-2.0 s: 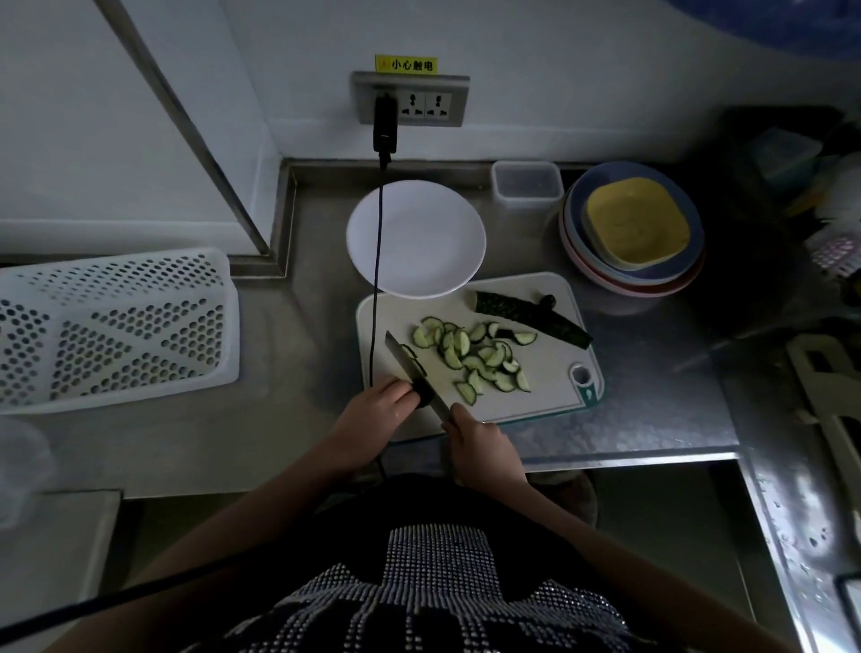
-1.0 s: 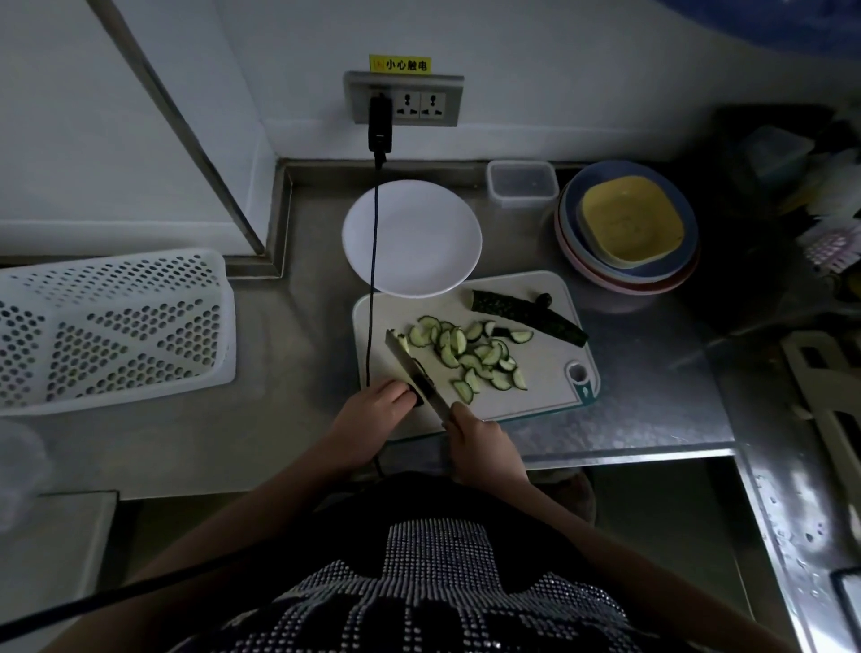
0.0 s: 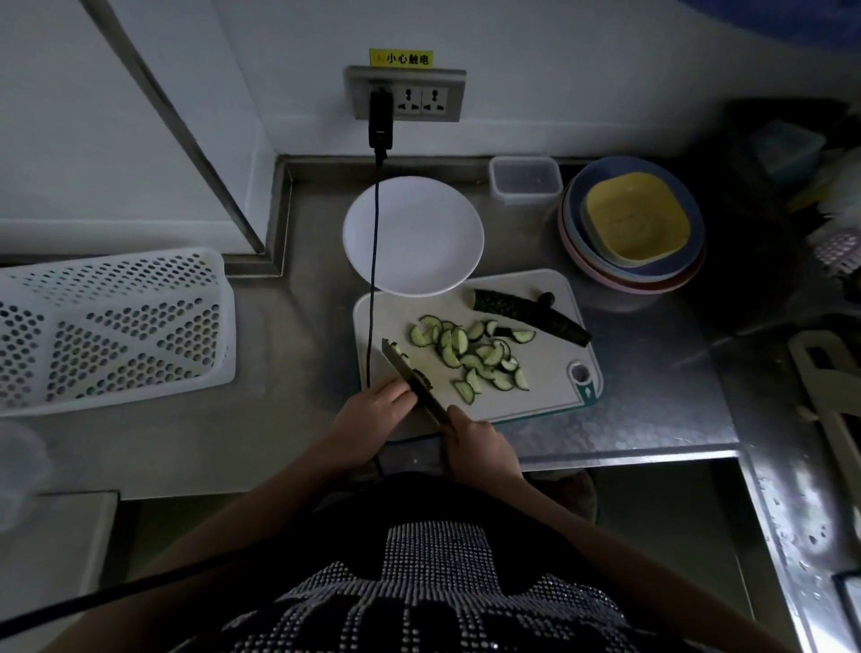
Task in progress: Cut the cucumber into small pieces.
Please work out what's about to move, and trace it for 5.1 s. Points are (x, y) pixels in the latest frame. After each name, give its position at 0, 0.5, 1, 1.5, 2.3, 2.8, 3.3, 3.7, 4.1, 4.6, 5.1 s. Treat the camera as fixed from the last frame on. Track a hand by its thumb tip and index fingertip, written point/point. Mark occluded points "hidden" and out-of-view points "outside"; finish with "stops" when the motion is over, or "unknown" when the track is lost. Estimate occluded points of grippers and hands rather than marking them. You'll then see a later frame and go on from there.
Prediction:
kitchen knife: (418, 385) (425, 382) (421, 384) (440, 377) (441, 377) (438, 385) (454, 369) (471, 382) (487, 384) (486, 394) (492, 382)
short cucumber piece: (416, 393) (415, 399) (414, 399) (411, 397) (437, 388) stops
left hand: (398, 410)/(408, 401) (402, 405)/(405, 400) (403, 407)/(409, 398) (409, 421)/(409, 389) (426, 407)/(434, 389) (423, 405)/(426, 399) (429, 413)/(429, 393) (451, 403)/(464, 369) (469, 377)/(474, 359) (469, 362)/(483, 292) (461, 364)/(463, 300)
right hand: (450, 429)/(452, 426) (449, 422)/(460, 425) (446, 426)/(455, 427) (463, 420)/(469, 424) (464, 418)/(470, 421) (475, 429)/(468, 415) (476, 411)/(483, 411) (495, 406)/(499, 393) (514, 406)/(514, 373) (506, 433)/(517, 399) (520, 410)/(528, 381)

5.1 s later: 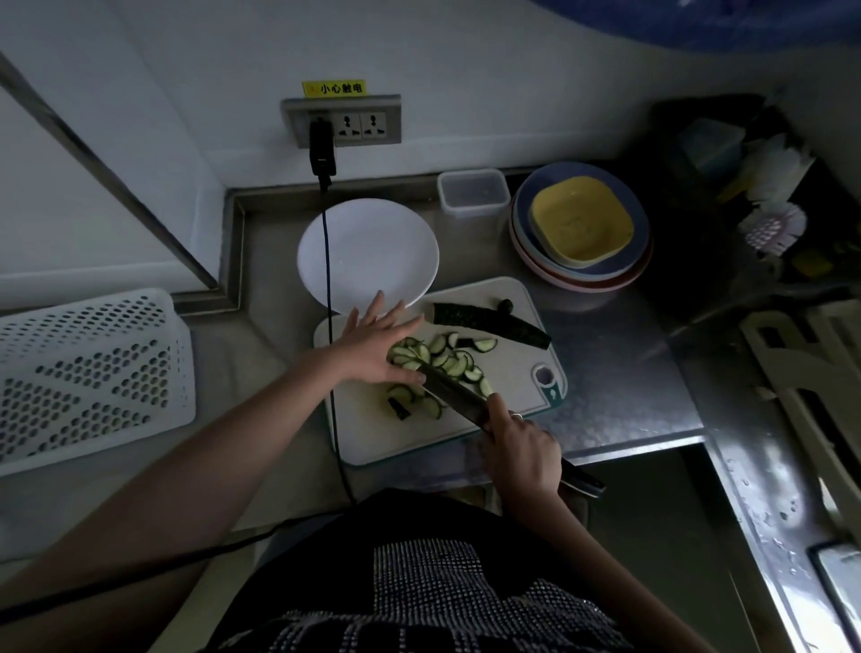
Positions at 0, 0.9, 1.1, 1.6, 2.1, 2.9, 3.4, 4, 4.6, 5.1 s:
kitchen knife: (455, 394) (459, 376) (430, 389) (424, 392) (426, 369) (399, 385) (389, 393) (389, 396) (405, 389) (445, 401)
short cucumber piece: (398, 408) (398, 408) (398, 408) (394, 420) (368, 424) (391, 405) (393, 404) (391, 404) (387, 405) hidden
left hand: (422, 380)/(421, 315) (373, 347)/(376, 341) (379, 418)/(383, 405) (400, 438)/(392, 408) (375, 433)/(365, 417) (378, 438)/(387, 415) (384, 436)/(391, 411) (382, 442)/(388, 411) (390, 417)/(383, 391) (410, 391)/(417, 374)
right hand: (484, 419)/(490, 389) (479, 421)/(488, 424) (455, 430)/(463, 435) (445, 431)/(455, 434) (447, 407)/(451, 408) (428, 425)/(437, 429) (418, 430)/(425, 425) (433, 449)/(422, 422) (434, 423)/(447, 430) (475, 424)/(472, 398)

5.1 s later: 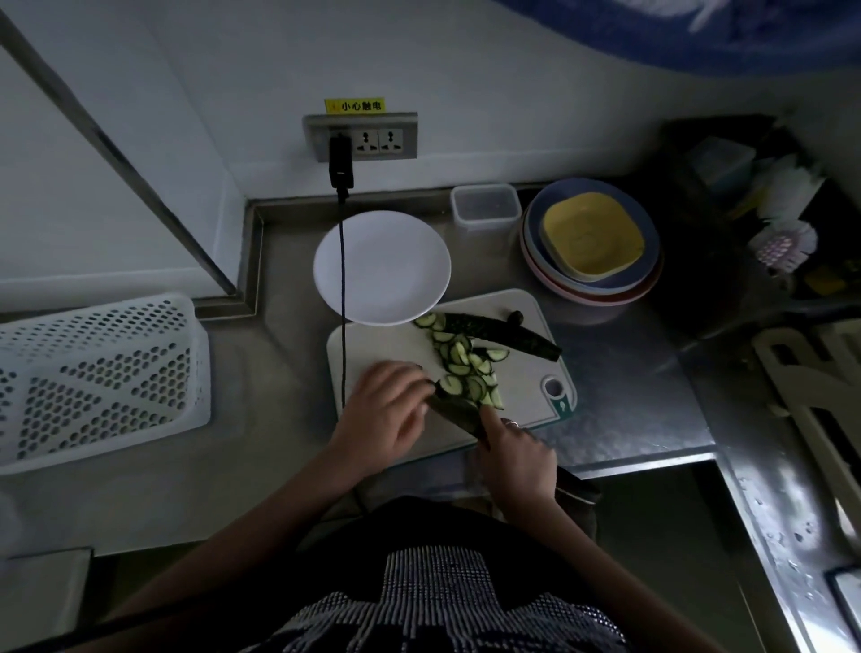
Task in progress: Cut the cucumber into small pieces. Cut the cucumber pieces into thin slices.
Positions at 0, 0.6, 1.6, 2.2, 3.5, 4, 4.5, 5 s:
kitchen knife: (455, 411) (474, 415) (425, 400) (437, 378) (558, 384) (440, 362) (437, 370) (463, 365)
long cucumber half: (503, 333) (503, 333) (503, 333) (503, 333) (455, 358) (414, 415) (403, 418) (398, 418)
left hand: (421, 399)/(428, 382) (452, 393)/(441, 353) (377, 418)/(367, 384) (374, 392)/(383, 356) (417, 360)/(415, 341) (379, 435)/(378, 414) (359, 434)/(365, 408) (346, 442)/(356, 406)
right hand: (485, 434)/(482, 408) (495, 438)/(499, 415) (451, 434)/(464, 445) (439, 406)/(439, 419) (533, 424)/(524, 426) (455, 407)/(457, 409) (457, 393)/(465, 387) (479, 403)/(487, 407)

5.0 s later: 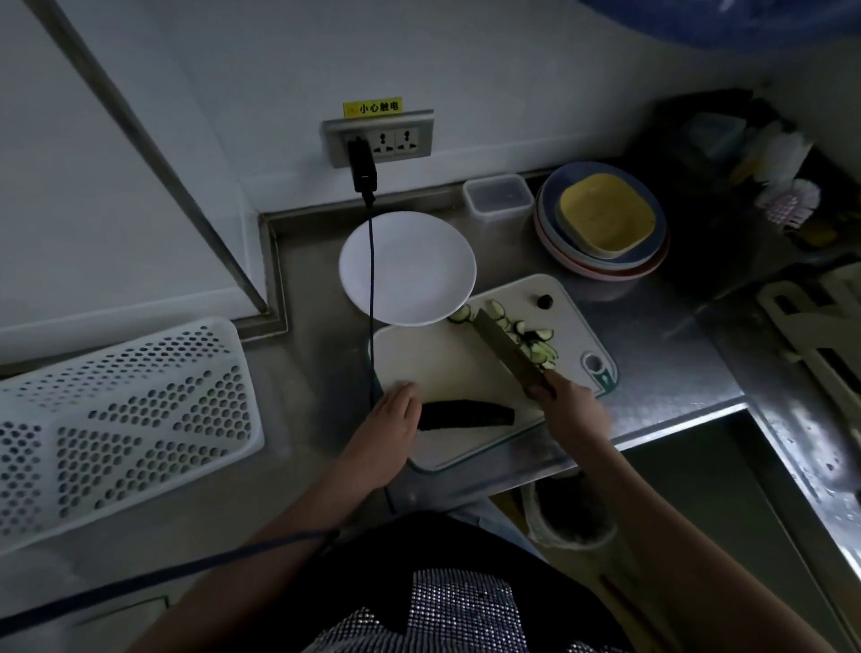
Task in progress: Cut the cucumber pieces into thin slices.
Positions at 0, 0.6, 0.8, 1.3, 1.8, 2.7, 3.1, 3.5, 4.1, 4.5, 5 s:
kitchen knife: (510, 353) (531, 368) (528, 376) (517, 379) (502, 375) (490, 373) (491, 373) (494, 379) (483, 381) (489, 383) (478, 386)
long cucumber half: (455, 413) (456, 413) (448, 403) (439, 405) (428, 408) (430, 401) (428, 403) (427, 402) (425, 405) (423, 405) (417, 408)
left hand: (404, 445)/(407, 408) (422, 447)/(422, 412) (426, 434)/(418, 401) (380, 397)/(387, 378) (456, 434)/(480, 412) (484, 427)/(493, 404) (477, 436)/(493, 407) (470, 420)/(485, 404) (468, 421)/(474, 412) (460, 423)/(480, 405) (456, 425)/(476, 406)
right hand: (534, 386)/(539, 390) (541, 414)/(541, 427) (536, 417)/(531, 428) (524, 416)/(520, 425) (512, 418)/(516, 426) (509, 437)/(507, 412) (508, 435)/(506, 415) (510, 439)/(510, 414) (506, 441)/(503, 422) (513, 443)/(511, 422) (505, 452)/(503, 411)

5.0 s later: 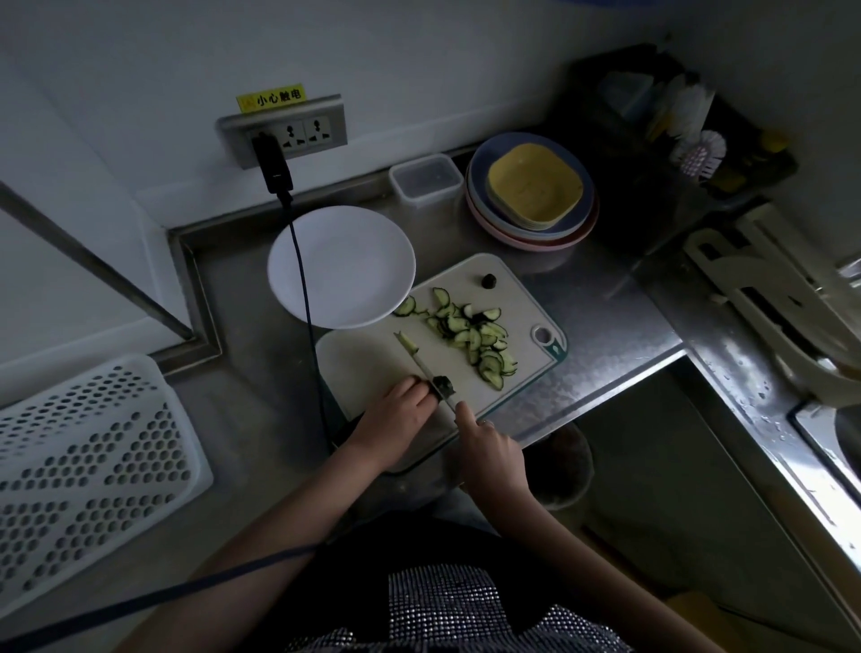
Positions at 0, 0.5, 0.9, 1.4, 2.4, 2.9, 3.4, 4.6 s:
kitchen knife: (432, 378) (429, 377) (430, 375) (462, 365) (473, 365) (501, 359) (482, 353) (431, 378)
long cucumber half: (365, 419) (364, 418) (362, 424) (386, 418) (439, 407) (439, 407) (484, 387) (406, 410)
left hand: (416, 422)/(433, 398) (414, 425)/(429, 405) (421, 409)/(436, 395) (454, 398)/(460, 371) (439, 343)/(431, 346) (510, 349)/(490, 357) (421, 355)/(415, 346) (425, 430)/(439, 398)
right hand: (468, 440)/(460, 400) (464, 434)/(460, 399) (468, 421)/(461, 391) (504, 409)/(492, 376) (530, 380)/(502, 355) (539, 382)/(500, 353) (534, 402)/(528, 368) (478, 437)/(460, 394)

